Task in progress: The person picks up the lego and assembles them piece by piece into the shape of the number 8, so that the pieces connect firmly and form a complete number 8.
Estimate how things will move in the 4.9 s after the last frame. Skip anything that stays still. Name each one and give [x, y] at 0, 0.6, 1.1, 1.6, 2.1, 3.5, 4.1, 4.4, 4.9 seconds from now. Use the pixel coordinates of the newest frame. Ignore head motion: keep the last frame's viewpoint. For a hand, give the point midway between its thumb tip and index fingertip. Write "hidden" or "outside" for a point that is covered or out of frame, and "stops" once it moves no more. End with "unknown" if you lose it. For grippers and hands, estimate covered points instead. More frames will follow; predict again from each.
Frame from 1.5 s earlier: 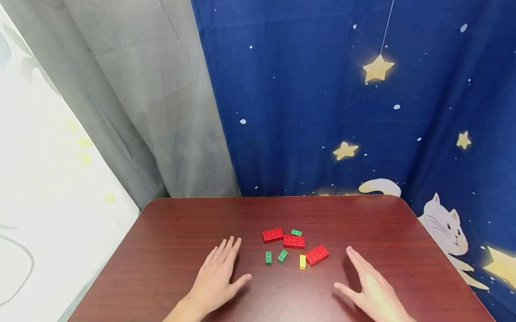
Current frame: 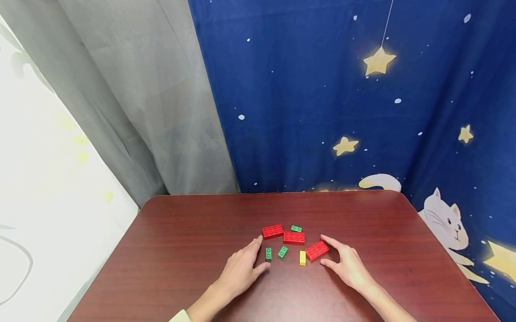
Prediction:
red lego brick: [317, 250] [316, 253] [315, 255] [317, 256] [315, 254] [287, 274] [282, 281] stops
small green lego brick: [268, 254] [268, 254] [268, 254] [268, 254] [266, 253] [264, 252] [269, 262] [270, 267] [271, 273]
left hand: [261, 251] [266, 253] [266, 253] [265, 253] [263, 252] [263, 252] [266, 262] [267, 268] [269, 274]
right hand: [317, 250] [317, 252] [317, 254] [320, 254] [319, 254] [289, 274] [284, 281] stops

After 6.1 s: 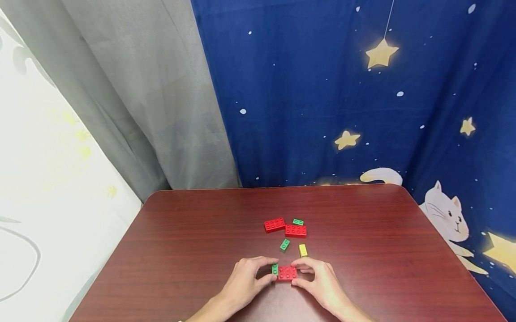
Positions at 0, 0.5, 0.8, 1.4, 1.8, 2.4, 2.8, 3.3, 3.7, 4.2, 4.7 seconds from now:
right hand: [285, 274] [286, 273] [286, 274] [285, 273] [286, 274] [286, 273] [286, 268] [296, 244] [299, 241] [297, 244] [295, 248]

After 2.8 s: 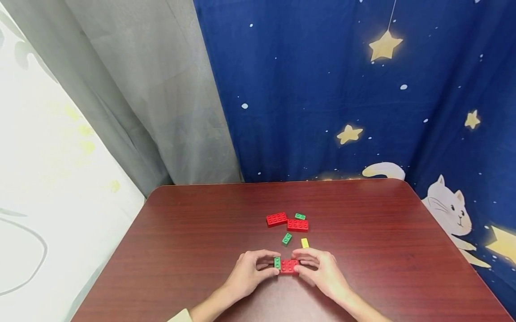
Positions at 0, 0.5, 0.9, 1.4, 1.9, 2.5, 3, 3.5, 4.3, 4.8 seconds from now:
small yellow lego brick: [305, 243] [305, 243] [305, 243] [305, 243] [305, 243] [305, 245] [305, 245] [302, 249] [298, 257] [296, 260]
right hand: [289, 262] [298, 239] [301, 235] [299, 238] [297, 242] [296, 246] [296, 246] [295, 248] [290, 258] [288, 263]

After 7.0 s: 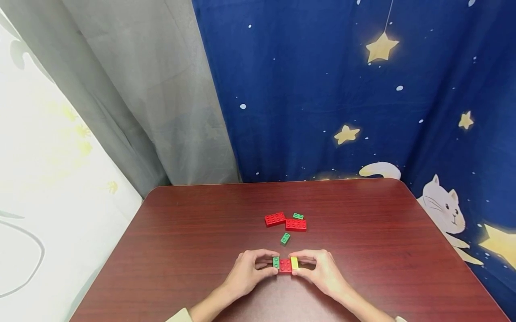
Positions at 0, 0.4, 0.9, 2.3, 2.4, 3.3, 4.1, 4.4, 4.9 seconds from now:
left hand: [275, 265] [275, 266] [275, 266] [275, 265] [275, 265] [261, 223] [265, 217] stops

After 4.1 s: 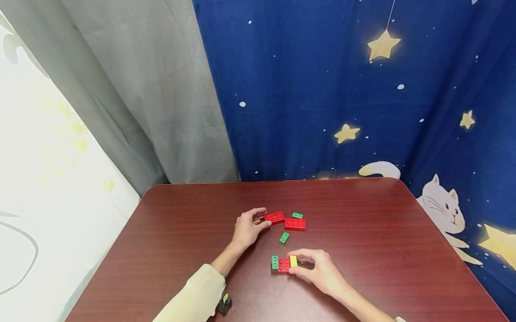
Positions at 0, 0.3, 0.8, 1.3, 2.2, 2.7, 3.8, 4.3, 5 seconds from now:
red lego brick: [274, 217] [274, 217] [275, 217] [274, 218] [273, 220] [275, 222] [282, 243] [285, 254] [285, 258]
left hand: [264, 217] [264, 218] [264, 218] [264, 218] [262, 220] [263, 223] [271, 244] [274, 254] [273, 258]

